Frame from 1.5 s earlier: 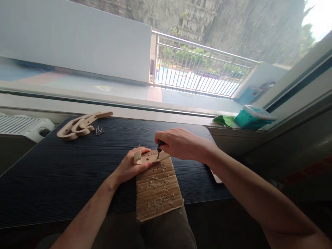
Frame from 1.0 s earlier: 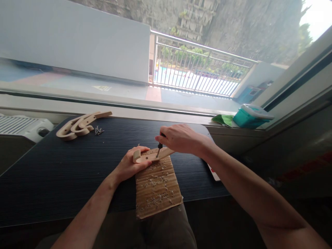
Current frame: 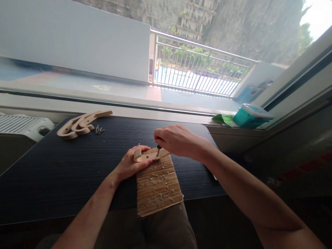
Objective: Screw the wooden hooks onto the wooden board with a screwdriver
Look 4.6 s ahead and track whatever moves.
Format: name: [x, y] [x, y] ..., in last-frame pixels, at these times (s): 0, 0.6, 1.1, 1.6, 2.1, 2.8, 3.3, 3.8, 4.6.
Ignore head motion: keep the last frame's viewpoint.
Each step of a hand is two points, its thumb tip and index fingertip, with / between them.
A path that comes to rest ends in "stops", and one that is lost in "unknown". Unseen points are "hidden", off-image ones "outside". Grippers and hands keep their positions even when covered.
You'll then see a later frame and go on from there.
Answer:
small black and red screwdriver: [159, 146] [159, 146] [159, 147] [157, 126] [159, 125] stops
curved wooden hook: [151, 156] [151, 156] [151, 156] [150, 138] stops
left hand: [151, 160]/[150, 151] [151, 160]/[150, 151] [151, 161]/[150, 150] [151, 143]/[150, 135] stops
right hand: [158, 139]/[160, 142] [153, 136]/[161, 139] [156, 139]/[160, 140] [156, 124]/[152, 120] [160, 123]/[153, 118] [161, 121]/[154, 116] [159, 121]/[157, 118] [160, 122]/[155, 118] [162, 120]/[157, 116]

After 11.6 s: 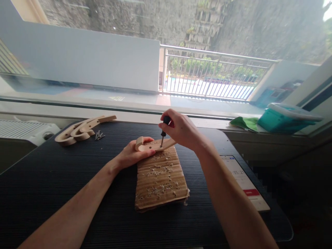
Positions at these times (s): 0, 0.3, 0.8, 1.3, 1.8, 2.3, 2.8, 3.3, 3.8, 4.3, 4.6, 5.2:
small black and red screwdriver: [164, 130] [165, 137] [163, 136] [162, 142] stops
left hand: [155, 152]/[153, 142] [154, 155]/[155, 144] [153, 155]/[154, 144] [152, 154]/[152, 140] [152, 154]/[152, 149] [152, 154]/[152, 148] [152, 155]/[151, 150] stops
right hand: [160, 124]/[162, 123] [163, 136]/[160, 136] [159, 132]/[161, 131] [169, 140]/[163, 143] [165, 143]/[165, 137] [166, 140]/[164, 139] [165, 139]/[160, 141] [166, 142]/[165, 139] [164, 140]/[167, 139] stops

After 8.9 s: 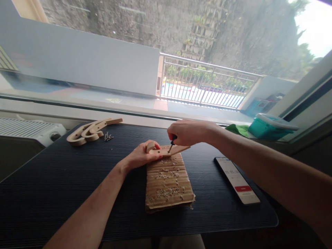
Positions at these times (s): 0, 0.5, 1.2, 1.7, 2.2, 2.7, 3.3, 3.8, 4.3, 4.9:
left hand: [162, 156]/[160, 151] [163, 156]/[160, 152] [162, 155]/[160, 142] [163, 154]/[162, 146] [164, 152]/[162, 155] stops

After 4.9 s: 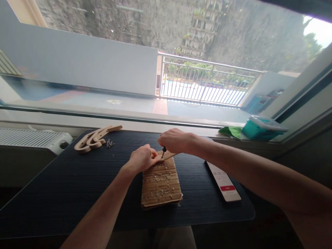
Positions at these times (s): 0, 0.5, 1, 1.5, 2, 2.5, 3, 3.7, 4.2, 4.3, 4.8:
small black and red screwdriver: [164, 150] [163, 152] [163, 150] [163, 150] [163, 151] [164, 151] [166, 152] [150, 183] [150, 181] [150, 181] [140, 173]
curved wooden hook: [162, 157] [161, 157] [161, 157] [161, 157] [161, 157] [161, 157] [159, 154] [122, 166] [127, 168] [127, 168] [124, 164]
brown corrugated board with holes: [161, 180] [161, 180] [161, 180] [161, 180] [161, 180] [161, 180] [158, 178] [124, 190] [125, 190] [124, 191] [118, 189]
left hand: [158, 158]/[157, 159] [159, 158]/[157, 160] [159, 158]/[156, 159] [158, 158]/[157, 159] [159, 158]/[157, 159] [157, 159]/[158, 152] [153, 152]/[153, 153] [111, 172]/[98, 157] [114, 174]/[99, 159] [114, 174]/[98, 159] [115, 170]/[100, 156]
right hand: [168, 146]/[165, 148] [167, 148]/[167, 151] [167, 147]/[164, 149] [165, 147]/[166, 147] [167, 147]/[166, 150] [166, 147]/[166, 149] [169, 148]/[168, 150] [151, 184]/[142, 177] [152, 184]/[143, 176] [151, 184]/[143, 176] [145, 178]/[140, 179]

